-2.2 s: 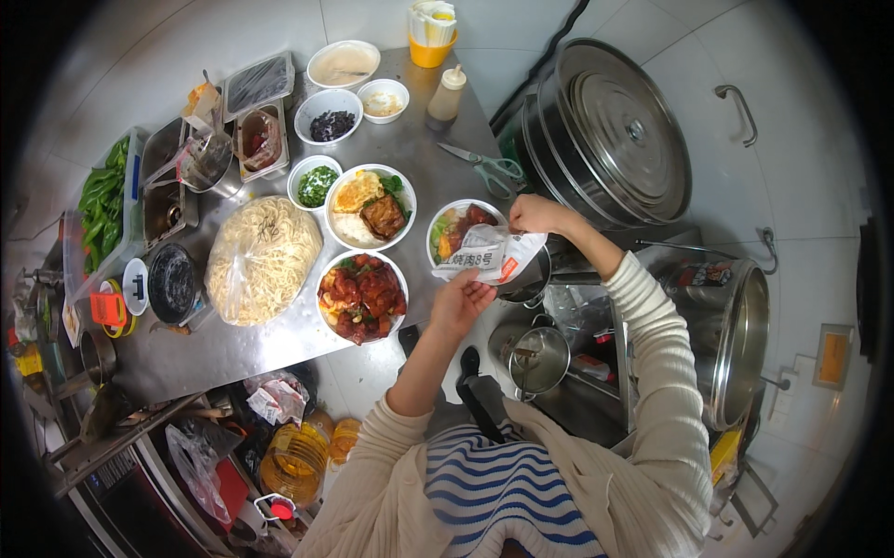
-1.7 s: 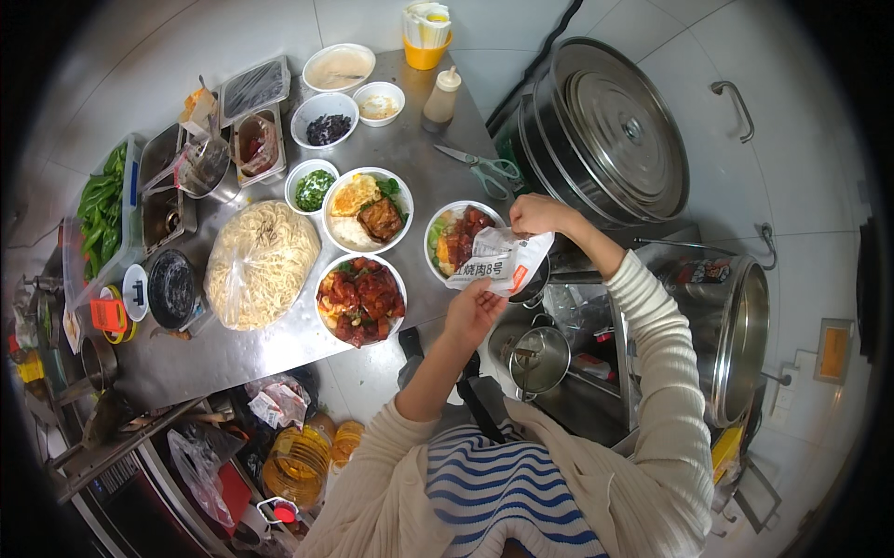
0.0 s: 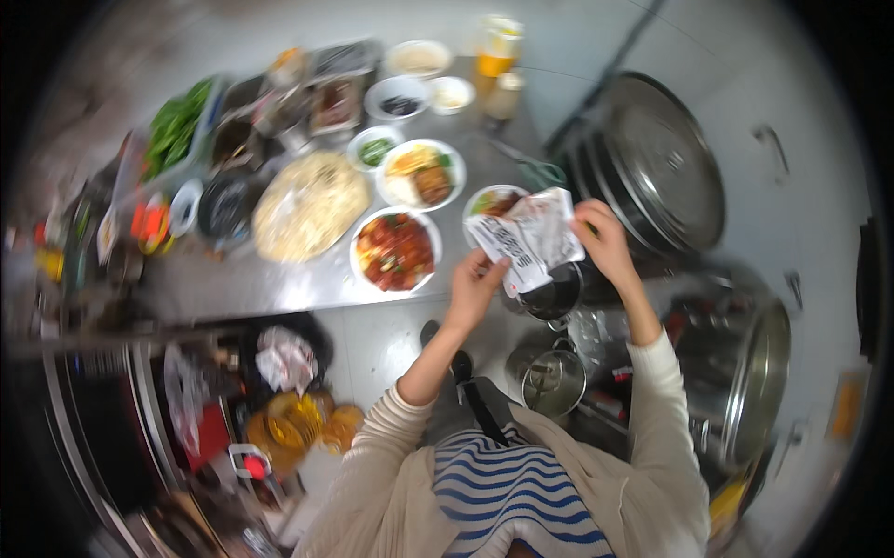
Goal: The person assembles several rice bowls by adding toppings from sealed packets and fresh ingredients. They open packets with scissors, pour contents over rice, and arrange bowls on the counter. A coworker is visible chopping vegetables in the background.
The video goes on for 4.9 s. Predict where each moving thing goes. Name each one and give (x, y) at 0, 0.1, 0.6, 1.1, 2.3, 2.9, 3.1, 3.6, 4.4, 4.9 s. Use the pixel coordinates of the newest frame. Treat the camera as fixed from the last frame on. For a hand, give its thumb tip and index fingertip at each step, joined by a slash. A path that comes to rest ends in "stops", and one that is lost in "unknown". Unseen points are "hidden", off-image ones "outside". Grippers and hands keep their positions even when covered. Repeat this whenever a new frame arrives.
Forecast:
white printed food packet: (531, 237) (480, 266) (261, 378) (267, 363) (277, 362) stops
rice bowl with pork and pale greens: (494, 213) (494, 213) (494, 213) (494, 213) (508, 227) (294, 299) (233, 300) (229, 283) stops
rice bowl with egg and cutlet: (420, 176) (420, 176) (420, 176) (420, 176) (420, 176) (420, 176) (420, 176) (420, 176) (446, 188) (525, 242)
left hand: (508, 261)/(506, 259) (446, 298)/(443, 290) (273, 390)/(273, 389) (291, 378)/(294, 378) (490, 268)/(470, 244) (292, 349)/(274, 317) (230, 336)/(219, 310) (224, 320)/(218, 296) (416, 362)/(423, 345) (452, 321)/(451, 302)
right hand: (573, 226)/(577, 223) (529, 259)/(530, 251) (386, 404)/(377, 401) (362, 391)/(362, 387) (538, 225)/(532, 215) (354, 279)/(345, 266) (274, 285)/(270, 275) (267, 278)/(265, 272) (479, 204)/(486, 196) (560, 273)/(566, 265)

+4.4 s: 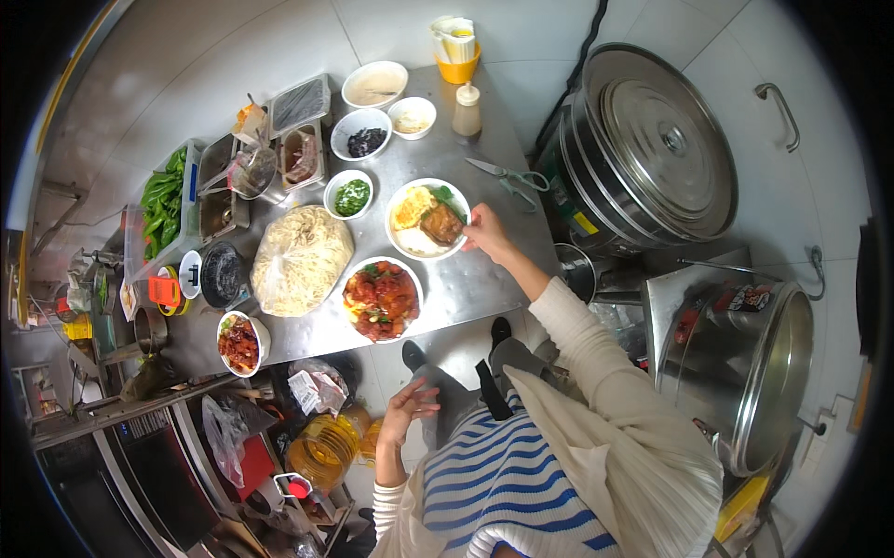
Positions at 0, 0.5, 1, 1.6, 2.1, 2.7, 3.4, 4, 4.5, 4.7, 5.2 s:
red and white food packet: hidden hidden (753, 354) (783, 359) (693, 219) (468, 208) (472, 203) (475, 206) (481, 206) (487, 202) (470, 198)
rice bowl with egg and cutlet: (427, 219) (504, 274) (439, 257) (459, 267) (492, 271) stops
green-handled scissors: (510, 177) (510, 177) (510, 177) (510, 177) (510, 177) (507, 179) (539, 185) (506, 195) (491, 194) (489, 195) (521, 183)
left hand: (419, 398)/(425, 379) (449, 355)/(448, 333) (431, 290)/(439, 293) (452, 302)/(442, 291) (483, 322)/(488, 312) (458, 193)/(459, 187) (472, 189)/(471, 186) (466, 194)/(470, 190) (479, 190)/(478, 186) (484, 187)/(481, 182) (455, 174)/(450, 175)
right hand: (462, 230)/(469, 219) (548, 300)/(555, 288) (758, 364)/(758, 366) (803, 358)/(802, 366) (742, 224)/(737, 225) (512, 181)/(517, 187) (559, 201)/(564, 183) (528, 203)/(533, 180) (509, 202)/(511, 179) (507, 199)/(502, 180) (535, 202)/(543, 177)

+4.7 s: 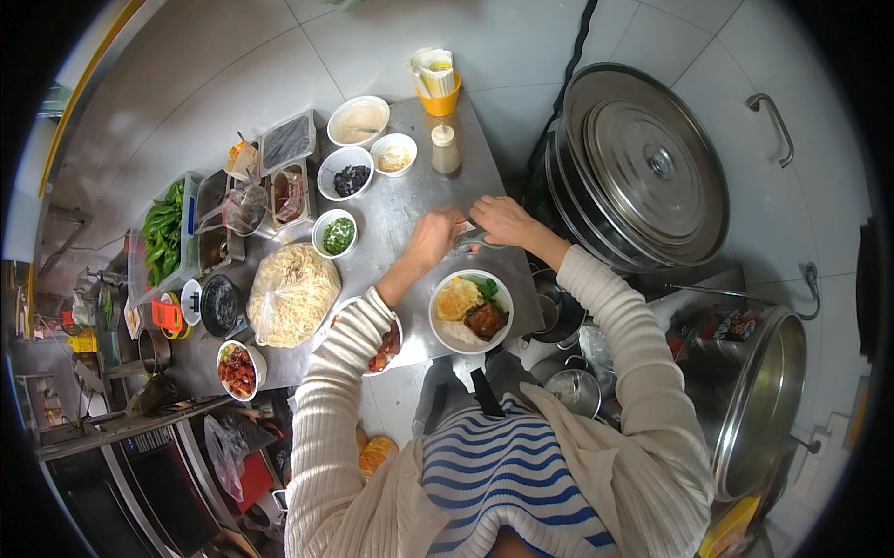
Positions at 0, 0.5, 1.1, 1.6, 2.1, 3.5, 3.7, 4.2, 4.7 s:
red and white food packet: (462, 243) (445, 241) (433, 242) (441, 242) (444, 243) (489, 328) (491, 328) (486, 315) (491, 311)
green-handled scissors: (469, 232) (501, 218) (498, 225) stops
left hand: (460, 228)/(457, 223) (429, 218)/(425, 219) (390, 223)/(391, 226) (399, 239)/(405, 232) (424, 254)/(416, 252) (485, 355)/(492, 355) (487, 354)/(493, 355) (485, 343)/(491, 343) (493, 338)/(500, 338)
right hand: (486, 236)/(480, 218) (514, 238)/(522, 213) (461, 241)/(463, 235) (468, 243)/(474, 239) (469, 247)/(474, 243) (511, 300)/(518, 297) (509, 297)/(515, 291) (493, 278)/(497, 272) (495, 270)/(500, 265)

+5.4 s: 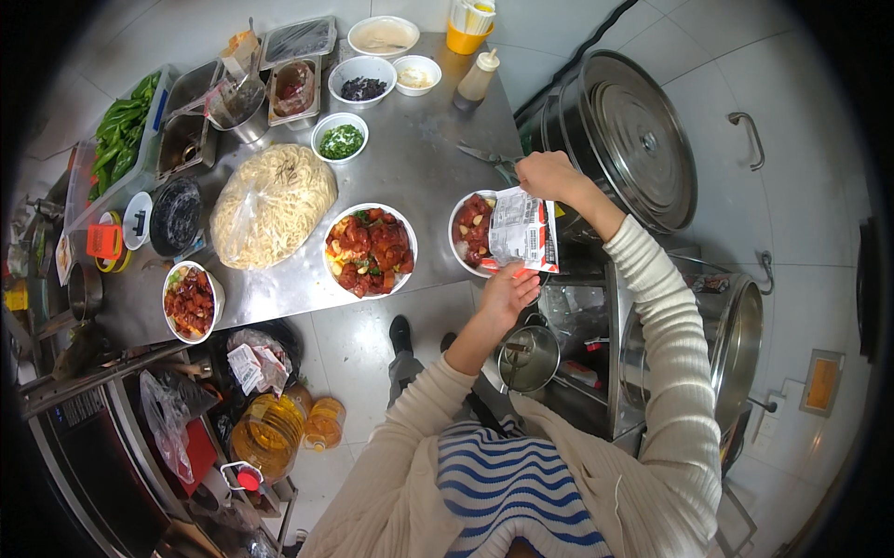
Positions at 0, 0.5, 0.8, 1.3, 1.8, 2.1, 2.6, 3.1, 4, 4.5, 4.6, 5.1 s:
white printed food packet: (247, 368) (247, 368) (247, 368) (247, 368) (247, 368) (247, 368) (247, 368) (247, 368) (251, 339) (241, 356) (237, 353) hidden
red and white food packet: (522, 230) (536, 232) (539, 234) (535, 236) (525, 274) (341, 346) (251, 371) (252, 366) (278, 355) (263, 355) (269, 352) (282, 347)
left hand: (520, 262)/(523, 264) (536, 264)/(540, 267) (539, 267)/(543, 270) (532, 267)/(535, 270) (498, 293)/(500, 293) (332, 378)/(337, 378) (263, 381)/(265, 381) (271, 374)/(254, 387) (288, 339)/(280, 329) (276, 349)/(270, 339) (255, 359)/(248, 351) (284, 330)/(281, 320)
right hand: (529, 185)/(530, 183) (536, 189)/(538, 184) (541, 192)/(544, 188) (547, 191)/(550, 188) (571, 274)/(574, 274) (412, 359)/(402, 353) (335, 406)/(329, 401) (297, 341)/(300, 344) (271, 336)/(272, 334) (272, 332)/(272, 324) (270, 332)/(269, 319) (258, 334)/(254, 328)

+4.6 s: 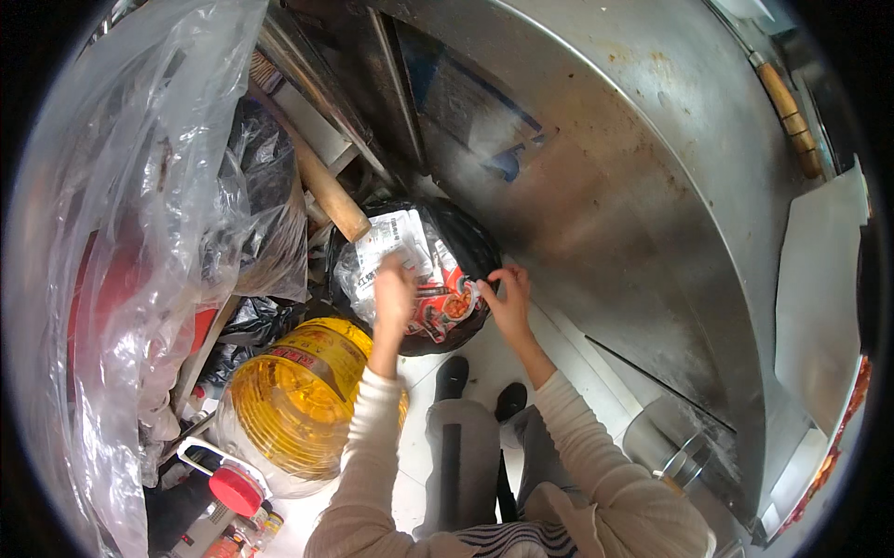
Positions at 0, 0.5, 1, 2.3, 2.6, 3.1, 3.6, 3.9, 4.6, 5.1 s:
red and white food packet: (441, 300) (431, 288) (453, 315) hidden hidden hidden hidden hidden hidden hidden
left hand: (410, 284)/(410, 260) (462, 280)/(468, 264) (386, 324)/(426, 298) outside outside/(705, 554) outside unknown
right hand: (480, 285)/(499, 270) (458, 264)/(460, 249) (490, 362)/(504, 323) outside unknown

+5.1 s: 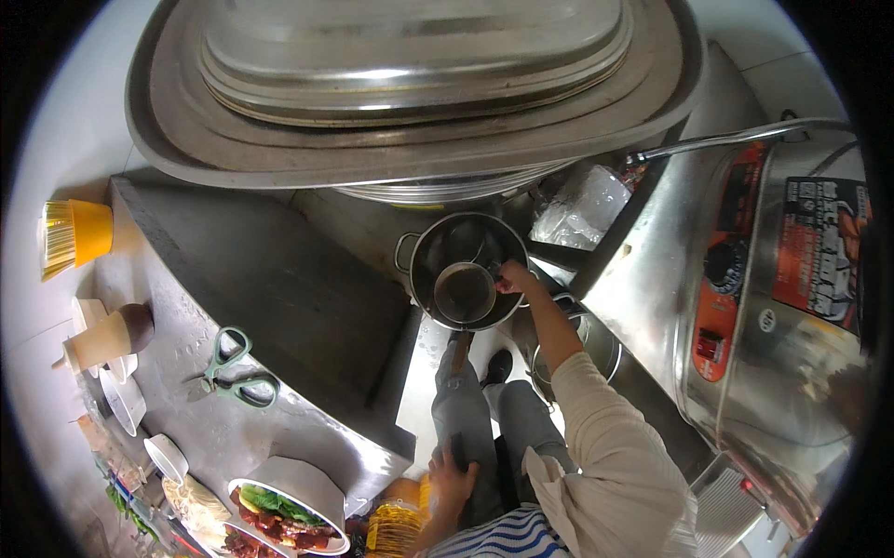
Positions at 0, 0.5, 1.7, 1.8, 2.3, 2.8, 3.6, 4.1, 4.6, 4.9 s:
long-handled mesh skimmer: (468, 248) (473, 257) hidden hidden hidden hidden hidden (337, 551) (330, 532) (324, 529)
left hand: (473, 466)/(445, 439) (487, 465)/(459, 438) outside/(497, 553) outside/(491, 551) outside/(538, 545) outside/(562, 542) outside/(494, 551) outside/(499, 557) unknown
right hand: (493, 272)/(493, 277) (504, 284)/(496, 296) unknown

